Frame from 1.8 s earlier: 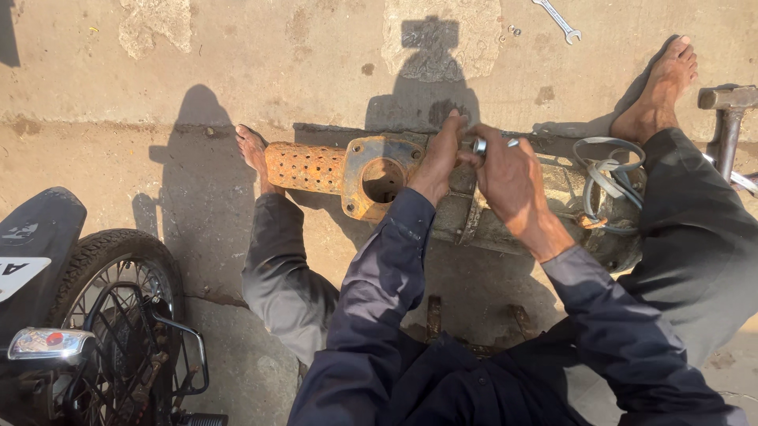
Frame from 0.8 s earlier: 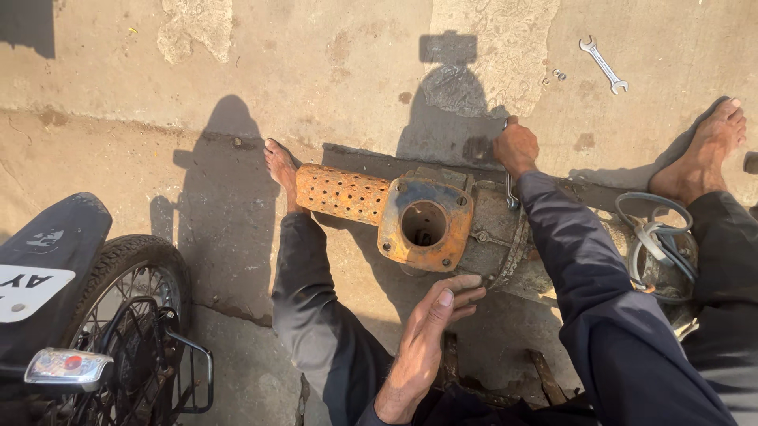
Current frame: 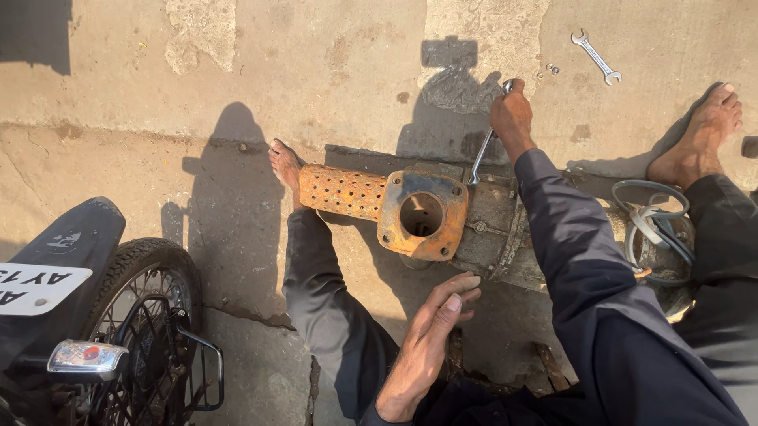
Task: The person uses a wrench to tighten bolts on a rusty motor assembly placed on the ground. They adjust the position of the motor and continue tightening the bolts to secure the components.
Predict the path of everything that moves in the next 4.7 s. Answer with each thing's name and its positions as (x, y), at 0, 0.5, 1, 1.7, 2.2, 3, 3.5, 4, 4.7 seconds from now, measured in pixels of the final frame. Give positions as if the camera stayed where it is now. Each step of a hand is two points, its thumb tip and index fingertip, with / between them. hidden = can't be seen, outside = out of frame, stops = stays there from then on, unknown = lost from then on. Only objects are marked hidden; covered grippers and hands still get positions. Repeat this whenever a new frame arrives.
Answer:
silver double-ended ring wrench: (489, 134) (506, 254) (493, 239) (529, 161) (521, 160) (497, 234) (496, 238) (521, 164) (502, 152)
left hand: (450, 296)/(475, 281) (517, 185)/(521, 174) (507, 172)/(503, 178) (492, 162)/(496, 176) (492, 182)/(493, 179) (485, 176)/(489, 167) (491, 178)/(490, 169) (483, 170)/(491, 171) (489, 190)/(479, 177)
right hand: (500, 91)/(511, 76) (497, 285)/(500, 274) (479, 270)/(486, 262) (529, 142)/(542, 144) (515, 115)/(516, 135) (495, 278)/(492, 259) (493, 274)/(489, 258) (522, 146)/(528, 142) (498, 125)/(491, 134)

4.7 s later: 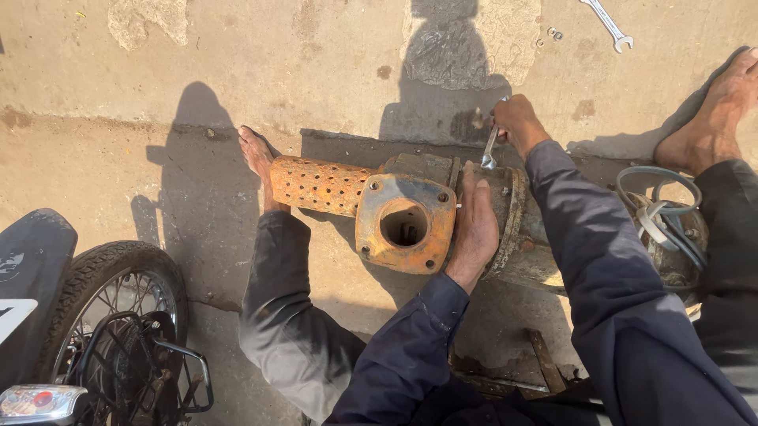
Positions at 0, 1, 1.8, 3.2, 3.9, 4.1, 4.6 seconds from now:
silver double-ended ring wrench: (495, 133) (488, 236) (486, 239) (502, 160) (477, 139) (510, 182) (480, 245)
left hand: (481, 183)/(469, 165) (487, 159)/(485, 150) (502, 151)/(489, 136) (475, 192)/(480, 164) (500, 234)/(491, 193) (490, 233)/(494, 197) (481, 190)/(477, 196)
right hand: (491, 101)/(483, 112) (478, 268)/(483, 255) (478, 270)/(476, 257) (486, 120)/(496, 123) (483, 93)/(484, 107) (537, 178)/(540, 171) (472, 283)/(475, 273)

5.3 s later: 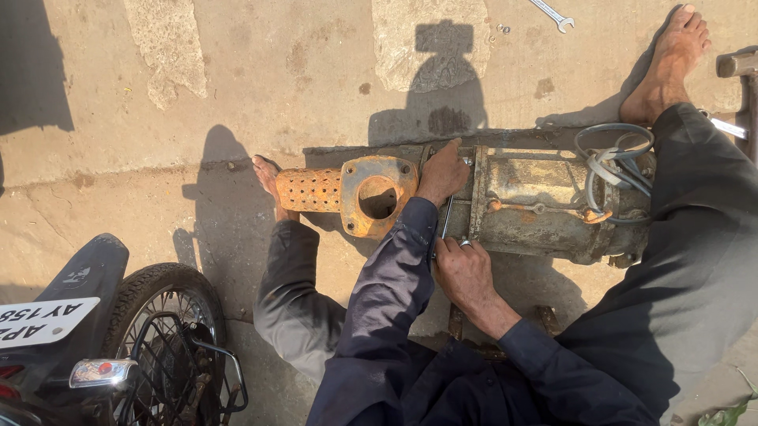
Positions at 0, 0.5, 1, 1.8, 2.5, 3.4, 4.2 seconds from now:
silver double-ended ring wrench: (448, 215) (459, 188) (484, 114) (661, 158) (656, 146) (627, 147) (618, 149)
left hand: (465, 161)/(459, 136) (465, 140)/(458, 123) (429, 133)/(436, 105) (464, 162)/(464, 159) (462, 164)/(459, 158) (469, 160)/(467, 152) (469, 160)/(463, 153)
right hand: (441, 257)/(441, 248) (450, 215)/(451, 201) (484, 60)/(488, 77) (713, 60)/(671, 65) (699, 49)/(658, 58) (659, 49)/(630, 55) (645, 52)/(614, 61)

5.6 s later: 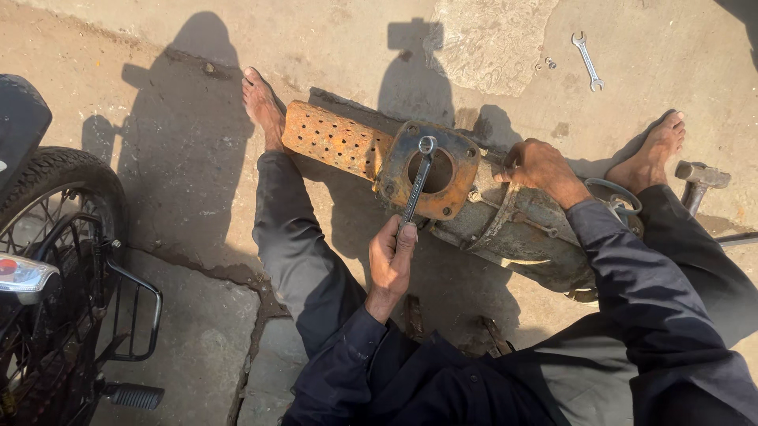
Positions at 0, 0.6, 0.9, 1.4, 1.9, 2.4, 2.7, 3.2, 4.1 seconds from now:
silver double-ended ring wrench: (417, 189) (387, 188) (375, 206) (371, 203) (359, 201) (353, 271) (378, 273) (415, 274) (434, 258)
rusty pump motor assembly with cable: (486, 204) (486, 204) (486, 204) (486, 204) (486, 204) (486, 204) (486, 204) (473, 192) (464, 193)
small metal nut: (507, 174) (543, 124) (542, 102) (540, 63) hidden hidden hidden hidden hidden
left hand: (409, 225)/(407, 244) (383, 226)/(396, 242) (376, 236)/(389, 251) (375, 234)/(385, 248) (361, 240)/(373, 255) (347, 317)/(365, 325) (366, 319)/(381, 331) (398, 311)/(404, 328) (418, 294)/(423, 313)
right hand: (500, 181)/(510, 168) (543, 113)/(543, 123) (537, 129)/(539, 127) (557, 113)/(568, 98) outside outside/(496, 414) outside/(513, 401) (571, 259)/(624, 221) (583, 240)/(595, 210)

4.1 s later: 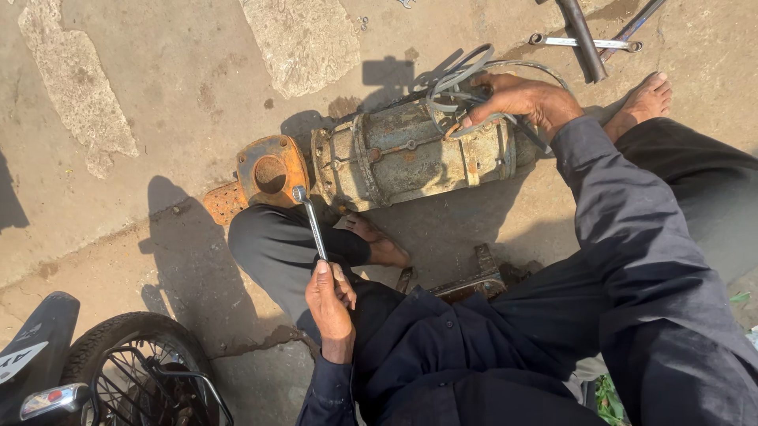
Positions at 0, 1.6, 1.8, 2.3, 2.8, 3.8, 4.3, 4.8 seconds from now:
silver double-ended ring wrench: (314, 230) (277, 241) (280, 242) (301, 242) (484, 204) (514, 120) (542, 62) (543, 64)
rusty pump motor assembly with cable: (373, 160) hidden (387, 154) (371, 159) (371, 159) (367, 161) stops
left hand: (318, 264)/(342, 275) (287, 276)/(318, 281) (291, 283)/(323, 289) (307, 275)/(331, 287) (466, 249)/(466, 239) (450, 167)/(443, 143) (488, 273)/(472, 273) (564, 286)/(529, 298)

